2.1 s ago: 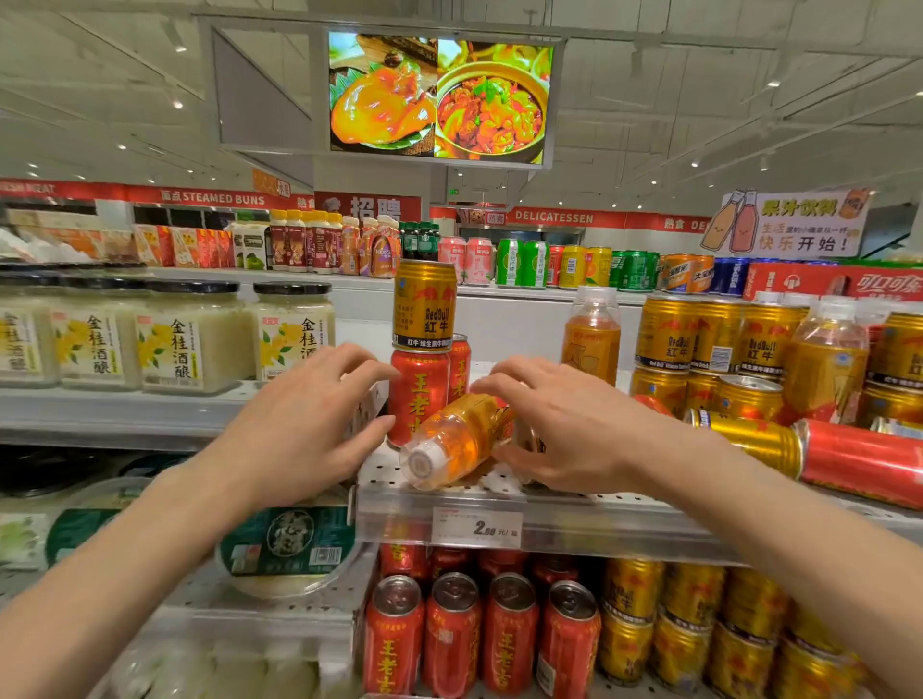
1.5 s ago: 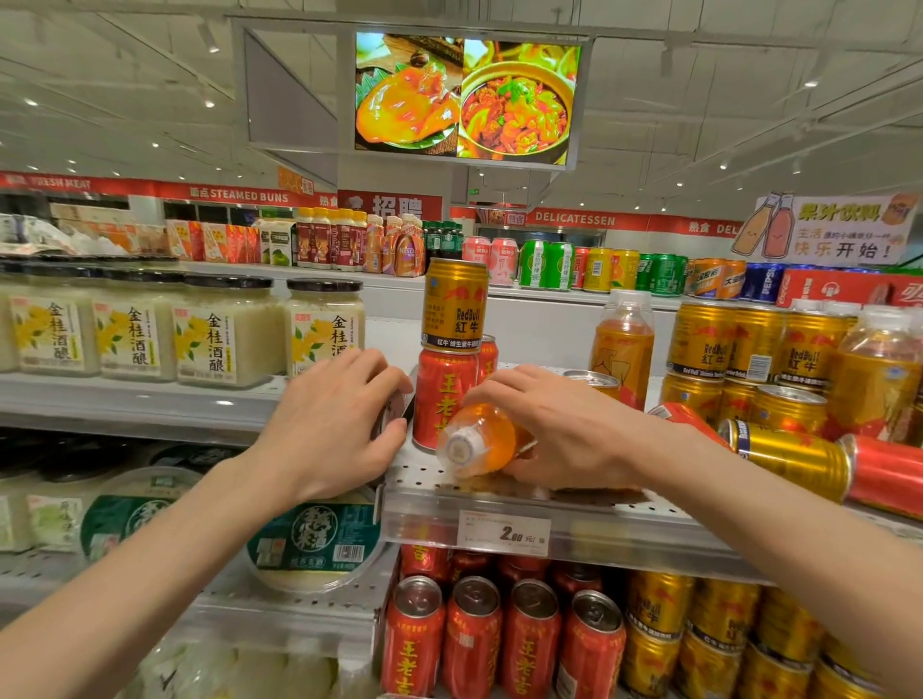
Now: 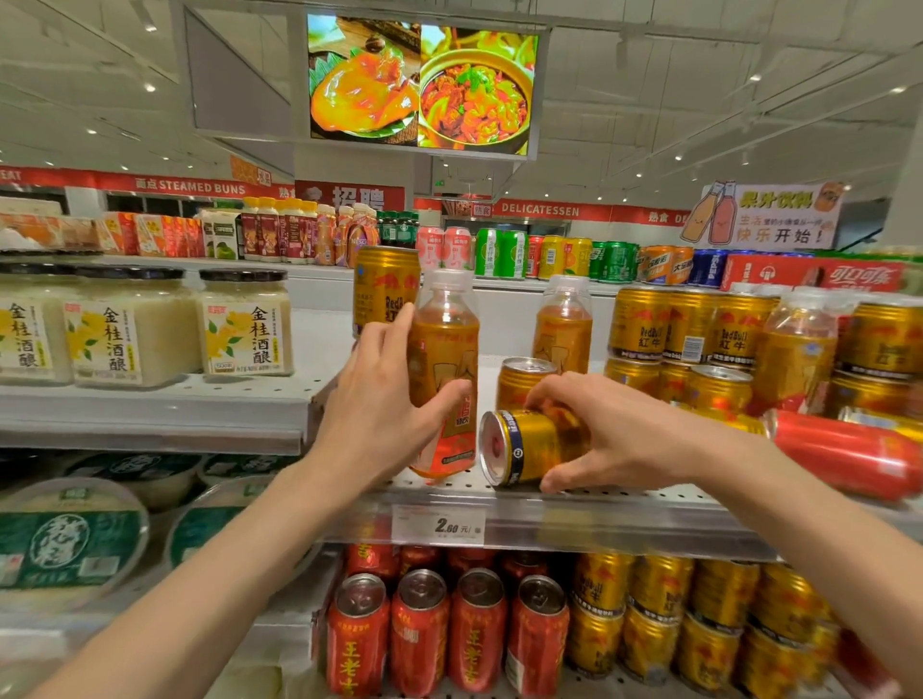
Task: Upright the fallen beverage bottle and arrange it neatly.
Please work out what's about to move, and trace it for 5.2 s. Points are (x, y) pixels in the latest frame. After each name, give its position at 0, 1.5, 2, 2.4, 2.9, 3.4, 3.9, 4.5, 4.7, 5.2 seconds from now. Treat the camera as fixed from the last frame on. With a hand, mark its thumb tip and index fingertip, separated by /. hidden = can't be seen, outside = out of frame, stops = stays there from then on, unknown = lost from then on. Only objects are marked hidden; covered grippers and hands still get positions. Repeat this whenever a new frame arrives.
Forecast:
gold Red Bull can: (534, 444) (524, 432) stops
red herbal tea can: hidden (614, 434) (594, 408) (586, 420) stops
red herbal tea can: (841, 454) (841, 454) (841, 454) (841, 454) (841, 454) (841, 454) (841, 454) (841, 454) (829, 451) (815, 447)
left hand: (470, 377)/(409, 294) (544, 428)/(535, 380) (545, 426)/(534, 383) (544, 426)/(534, 385) (524, 462)/(517, 376) (505, 608)/(503, 560) (721, 586)/(708, 547) (777, 469)/(740, 414) (806, 466)/(749, 397) (784, 473)/(737, 398)
right hand: (532, 482)/(518, 398) (593, 473)/(582, 406) (583, 362)/(580, 339) (584, 358)/(575, 349) (578, 435)/(630, 363) (676, 586)/(670, 557) (909, 585)/(871, 554) outside/(921, 441) (846, 450)/(817, 405) (820, 452)/(803, 415)

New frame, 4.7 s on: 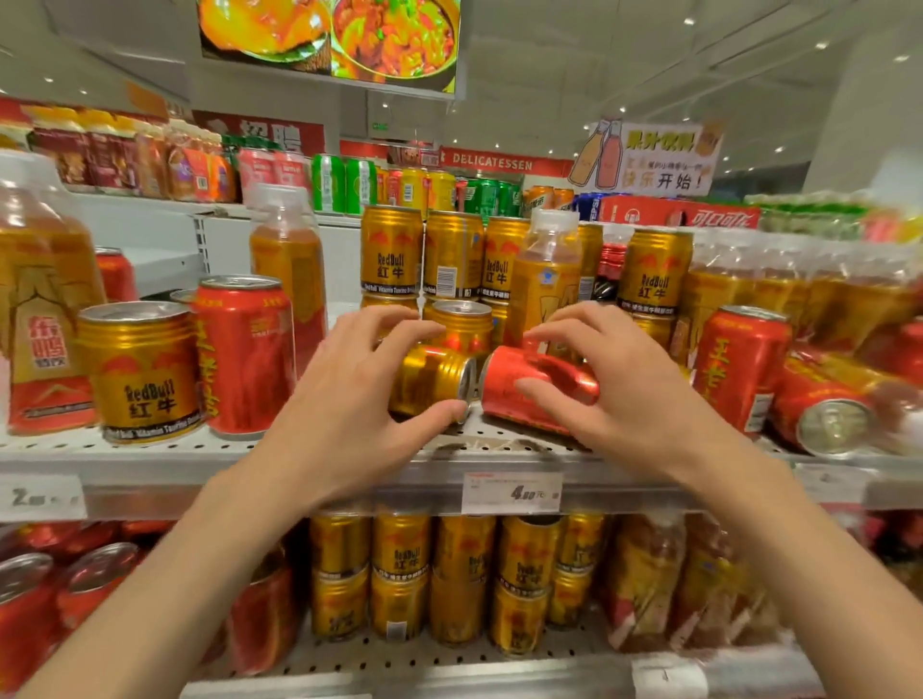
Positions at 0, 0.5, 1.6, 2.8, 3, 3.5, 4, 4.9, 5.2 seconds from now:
gold Red Bull can: (427, 380) (427, 377) (417, 373) hidden hidden hidden (389, 362) stops
red herbal tea can: (539, 389) (536, 385) (555, 388) (517, 365) stops
gold Red Bull can: (646, 382) (646, 382) hidden (617, 384) (615, 388) (600, 375) stops
left hand: (465, 406)/(443, 328) (457, 415)/(452, 332) (437, 362)/(410, 288) (539, 371)/(527, 294) (538, 372)/(529, 296) (537, 368)/(531, 295) (530, 379)/(520, 295) (713, 579)/(711, 541) (844, 586)/(839, 547)
right hand: (521, 386)/(526, 337) (515, 390)/(519, 350) (551, 422)/(550, 331) (629, 406)/(607, 328) (617, 417)/(603, 333) (583, 364)/(592, 327) (606, 392)/(651, 317) (859, 602)/(847, 576) outside

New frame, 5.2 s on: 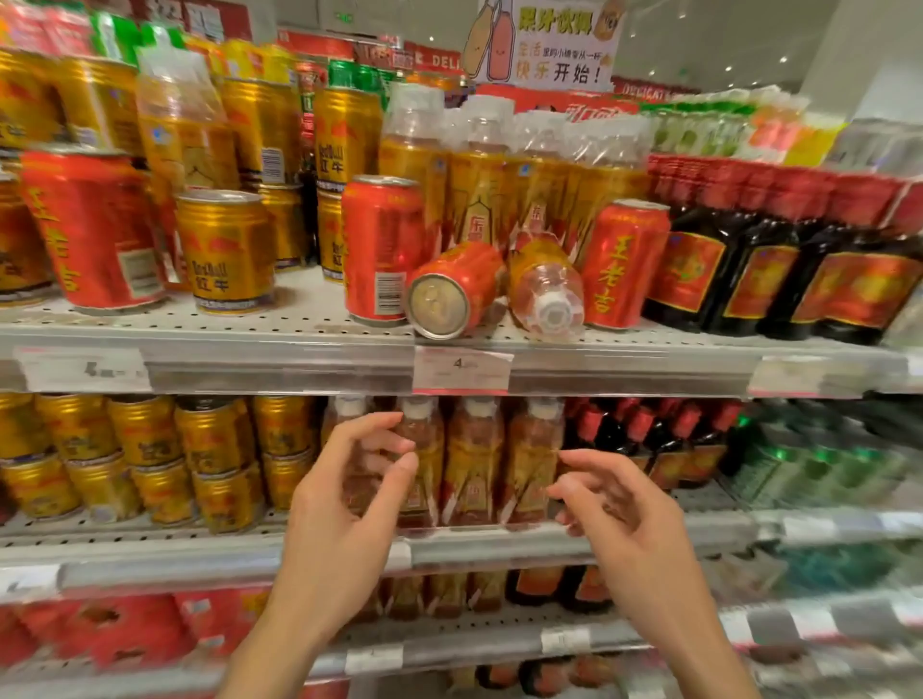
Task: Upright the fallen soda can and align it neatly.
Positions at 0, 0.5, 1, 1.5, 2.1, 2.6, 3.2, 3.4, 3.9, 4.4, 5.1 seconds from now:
red herbal tea can: (454, 290) (454, 290) (452, 298) (460, 249) stops
amber energy drink bottle: (544, 285) (544, 285) (544, 285) (544, 285) (544, 285) (552, 278) (539, 226) (538, 227) (544, 219) stops
red herbal tea can: (623, 264) (623, 264) (623, 264) (623, 264) (623, 264) (623, 264) (623, 264) (623, 264) (623, 264) (623, 254) (622, 324)
left hand: (411, 460)/(408, 423) (391, 337)/(385, 292) (391, 244)/(388, 171) (386, 239)/(382, 165) (401, 242)/(391, 170) (464, 238)/(457, 188) (462, 239)/(457, 185) stops
right hand: (565, 480)/(559, 459) (592, 360)/(587, 333) (444, 340)/(422, 247) (444, 214)/(464, 168) (486, 305)/(517, 198) (530, 312)/(539, 233) (534, 90)/(539, 94) (538, 98)/(545, 94) (571, 129)/(608, 64) (568, 276)/(682, 189) (563, 352)/(652, 243)

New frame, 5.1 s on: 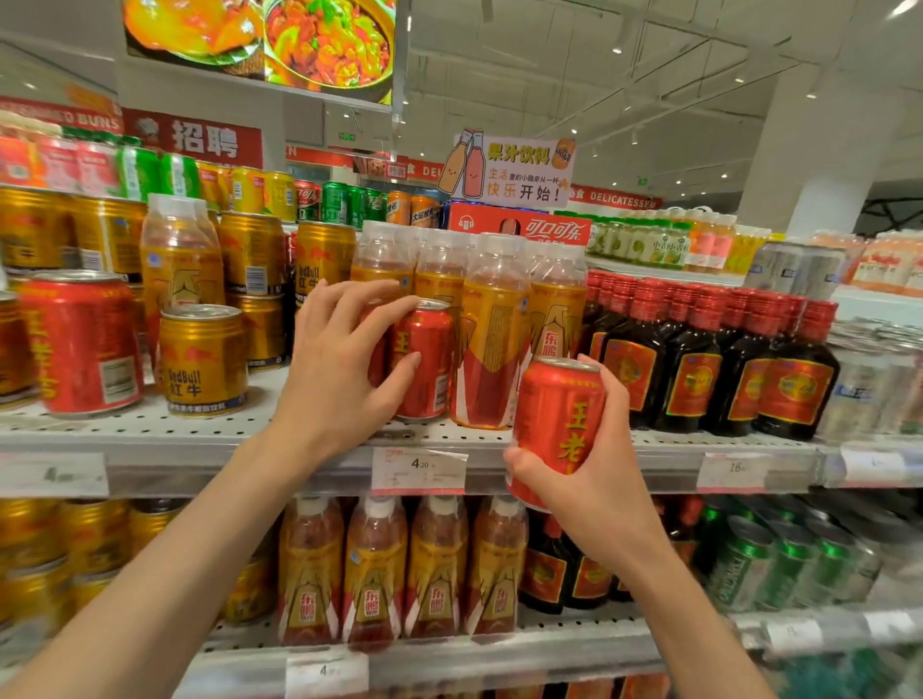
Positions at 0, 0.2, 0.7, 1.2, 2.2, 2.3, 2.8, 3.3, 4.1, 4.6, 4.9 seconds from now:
red herbal tea can: (557, 431) (533, 480) (427, 587) (130, 669) outside outside outside outside outside outside outside
left hand: (417, 352)/(410, 302) (382, 378)/(369, 309) (251, 567)/(233, 506) outside outside outside outside outside outside outside outside
right hand: (505, 458)/(577, 359) (476, 513)/(545, 398) (375, 631)/(446, 498) (107, 692)/(225, 562) outside outside outside outside outside outside outside

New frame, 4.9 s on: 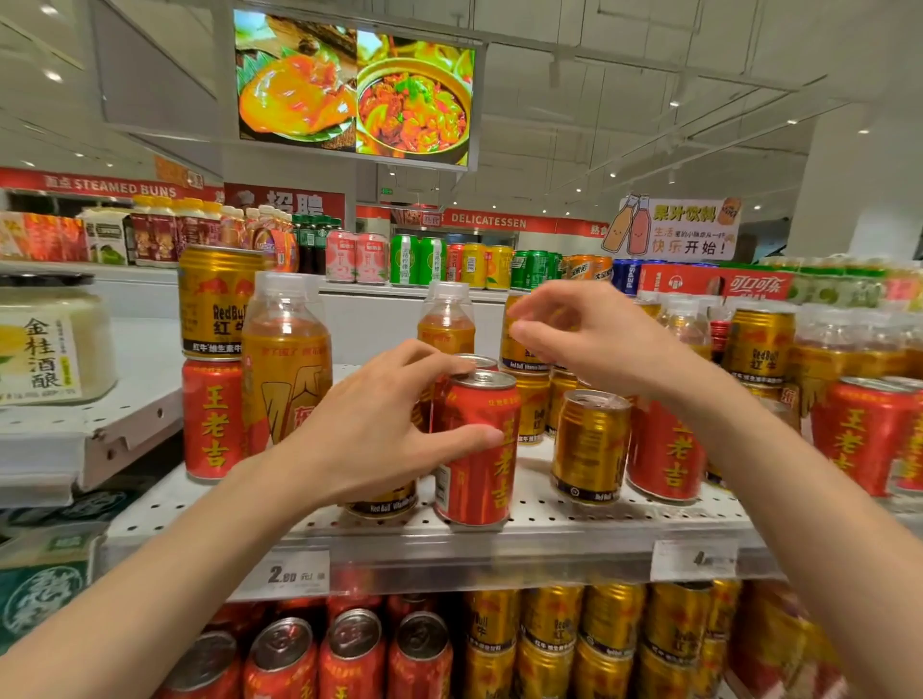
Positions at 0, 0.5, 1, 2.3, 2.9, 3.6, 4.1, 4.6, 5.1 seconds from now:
red herbal tea can: (477, 447) (475, 447) (473, 445) (473, 425) stops
amber energy drink bottle: (447, 329) (445, 325) (495, 246) (567, 698) outside outside outside outside outside
left hand: (500, 430)/(484, 358) (498, 435)/(479, 360) (496, 451)/(483, 361) outside/(376, 641) (798, 659)/(773, 616) outside outside/(922, 382) outside/(907, 385) outside/(916, 374)
right hand: (509, 324)/(506, 312) (416, 349)/(444, 336) (474, 213)/(513, 194) (551, 683)/(568, 598) outside outside outside outside outside

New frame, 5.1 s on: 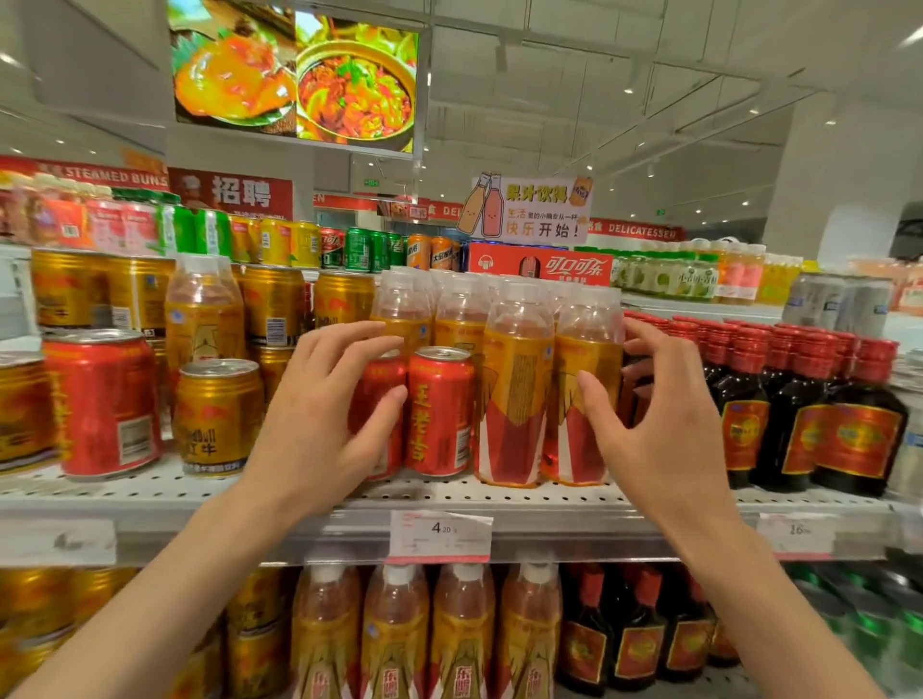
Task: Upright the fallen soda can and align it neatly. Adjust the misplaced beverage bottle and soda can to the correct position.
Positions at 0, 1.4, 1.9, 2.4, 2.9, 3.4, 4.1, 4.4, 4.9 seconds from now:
red herbal tea can: (440, 411) (418, 524) outside outside outside outside outside outside outside
left hand: (399, 390)/(396, 340) (318, 441)/(305, 374) (25, 687)/(54, 629) outside outside outside outside outside outside
right hand: (581, 377)/(623, 322) (371, 502)/(429, 434) (212, 696)/(282, 614) outside/(185, 641) outside/(2, 644) outside outside outside outside

